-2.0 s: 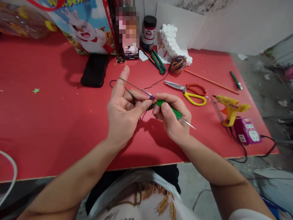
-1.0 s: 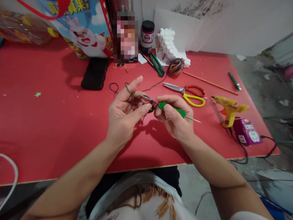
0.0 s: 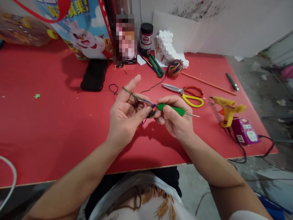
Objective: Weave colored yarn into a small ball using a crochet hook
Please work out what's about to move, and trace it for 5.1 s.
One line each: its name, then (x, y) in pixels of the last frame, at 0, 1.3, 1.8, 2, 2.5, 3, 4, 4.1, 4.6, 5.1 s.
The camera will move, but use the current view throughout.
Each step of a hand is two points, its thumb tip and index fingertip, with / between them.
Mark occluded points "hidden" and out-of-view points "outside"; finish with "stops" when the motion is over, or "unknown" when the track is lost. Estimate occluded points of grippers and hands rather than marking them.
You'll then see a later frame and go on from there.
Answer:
green-handled crochet hook: (171, 109) (165, 114) (169, 109) (168, 110) (168, 110) (169, 111) (168, 111) (166, 113) (165, 108) (164, 109)
small multicolored crocheted yarn piece: (152, 111) (144, 114) (152, 105) (151, 106) (150, 106) (151, 107) (151, 107) (151, 108) (149, 108) (148, 110)
left hand: (154, 107)/(141, 78) (139, 91)/(137, 97) (154, 105)/(145, 90) (155, 107)/(145, 87) (153, 106)/(141, 83) (153, 107)/(141, 76) (154, 108)/(134, 73) (154, 108)/(135, 75) (151, 108)/(133, 73) (150, 110)/(139, 78)
right hand: (164, 107)/(159, 101) (153, 113)/(151, 106) (158, 107)/(157, 99) (157, 109)/(156, 101) (157, 108)/(157, 99) (158, 110)/(157, 101) (161, 107)/(154, 101) (159, 109)/(154, 102) (162, 106)/(154, 99) (164, 105)/(153, 100)

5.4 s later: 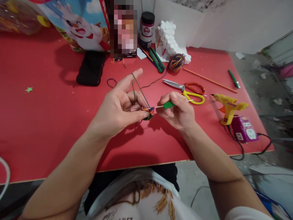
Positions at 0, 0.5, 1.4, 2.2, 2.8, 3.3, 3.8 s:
green-handled crochet hook: (170, 104) (176, 107) (178, 107) (164, 123) (164, 123) (154, 122) (161, 127)
small multicolored crocheted yarn piece: (149, 114) (150, 121) (147, 115) (144, 105) stops
left hand: (151, 115)/(145, 70) (152, 122)/(157, 79) (150, 112)/(143, 79) (145, 103)/(138, 83) (149, 106)/(140, 77) (147, 103)/(137, 75) (148, 106)/(140, 73)
right hand: (171, 91)/(161, 103) (170, 100)/(165, 108) (166, 102)/(163, 108) (150, 116)/(148, 111) (151, 116)/(147, 110) (144, 117)/(143, 108) (151, 115)/(147, 111)

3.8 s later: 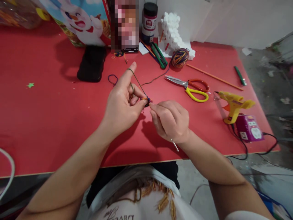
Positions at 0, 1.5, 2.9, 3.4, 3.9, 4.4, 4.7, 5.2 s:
green-handled crochet hook: (163, 124) (179, 103) (171, 96) (171, 97) (171, 98) (173, 109) (179, 107) (189, 104)
small multicolored crocheted yarn piece: (147, 102) (153, 110) (156, 98) (155, 99) (154, 99) (157, 101) (152, 101) (149, 103)
left hand: (149, 102)/(142, 68) (156, 109)/(159, 72) (160, 103)/(152, 72) (158, 99)/(149, 70) (157, 97)/(146, 67) (159, 98)/(149, 76) (155, 98)/(146, 71) (151, 101)/(145, 67)
right hand: (152, 112)/(149, 108) (173, 90)/(167, 103) (178, 77)/(163, 92) (180, 78)/(164, 90) (178, 81)/(161, 91) (161, 105)/(159, 97) (182, 96)/(164, 98) (191, 90)/(172, 98)

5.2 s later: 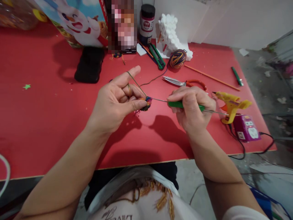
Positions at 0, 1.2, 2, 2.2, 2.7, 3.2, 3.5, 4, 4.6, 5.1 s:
green-handled crochet hook: (185, 106) (176, 100) (172, 99) (171, 99) (172, 97) (176, 99) (179, 100) stops
small multicolored crocheted yarn piece: (146, 104) (152, 104) (152, 101) (150, 101) (148, 99) stops
left hand: (149, 102)/(142, 68) (156, 104)/(149, 74) (158, 102)/(149, 74) (156, 100)/(144, 72) (149, 95)/(140, 68) (149, 93)/(140, 65) (148, 93)/(139, 65) (149, 94)/(140, 66) (150, 94)/(140, 64) (150, 95)/(141, 64)
right hand: (187, 91)/(169, 99) (182, 77)/(169, 95) (185, 72)/(165, 93) (183, 72)/(164, 93) (175, 83)/(162, 92) (173, 88)/(166, 95) (175, 88)/(168, 95) stops

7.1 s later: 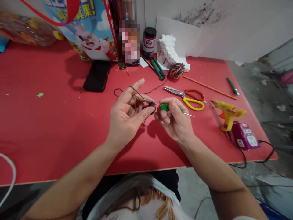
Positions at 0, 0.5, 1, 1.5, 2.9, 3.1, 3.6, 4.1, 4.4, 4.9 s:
green-handled crochet hook: (169, 108) (170, 109) (169, 108) (168, 109) (184, 114) (184, 115) (184, 116) (184, 118) (181, 120) (172, 134)
small multicolored crocheted yarn piece: (152, 108) (153, 109) (154, 110) (154, 112) (154, 126) (154, 125) (154, 123) (154, 125) (153, 125) (152, 122)
left hand: (156, 108)/(145, 82) (156, 108)/(144, 83) (159, 112)/(150, 84) (157, 114)/(154, 86) (157, 128)/(170, 100) (157, 128)/(169, 99) (157, 126)/(165, 97) (157, 127)/(166, 101) (153, 127)/(166, 102) (156, 124)/(156, 97)
right hand: (171, 99)/(162, 103) (174, 98)/(163, 104) (173, 90)/(164, 103) (173, 90)/(161, 106) (184, 92)/(174, 112) (185, 93)/(171, 114) (182, 98)/(169, 115) (179, 103)/(168, 119) (169, 108)/(168, 123) (154, 123)/(159, 128)

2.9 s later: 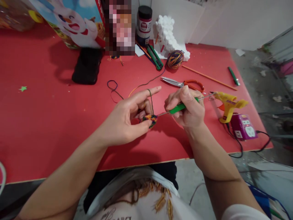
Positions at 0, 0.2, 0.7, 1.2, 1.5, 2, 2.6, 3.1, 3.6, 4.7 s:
green-handled crochet hook: (183, 106) (183, 106) (183, 108) (183, 110) (180, 113) (170, 127) (159, 125) (160, 131) (178, 113) (170, 102)
small multicolored crocheted yarn piece: (151, 120) (150, 119) (151, 117) (151, 118) (150, 118) (149, 116) (147, 106) (143, 103) (145, 113) (153, 105)
left hand: (154, 122)/(167, 90) (154, 122)/(167, 89) (154, 119)/(162, 88) (154, 121)/(163, 92) (150, 120)/(164, 94) (153, 117)/(153, 89) (149, 105)/(144, 82) (142, 103)/(145, 71) (148, 113)/(158, 85) (158, 110)/(149, 74)
right hand: (184, 81)/(172, 104) (185, 81)/(169, 106) (181, 87)/(167, 108) (178, 93)/(166, 111) (166, 99)/(165, 116) (150, 116)/(156, 122) (141, 124)/(142, 112) (145, 119)/(144, 111) (169, 96)/(158, 111) (179, 74)/(162, 98)

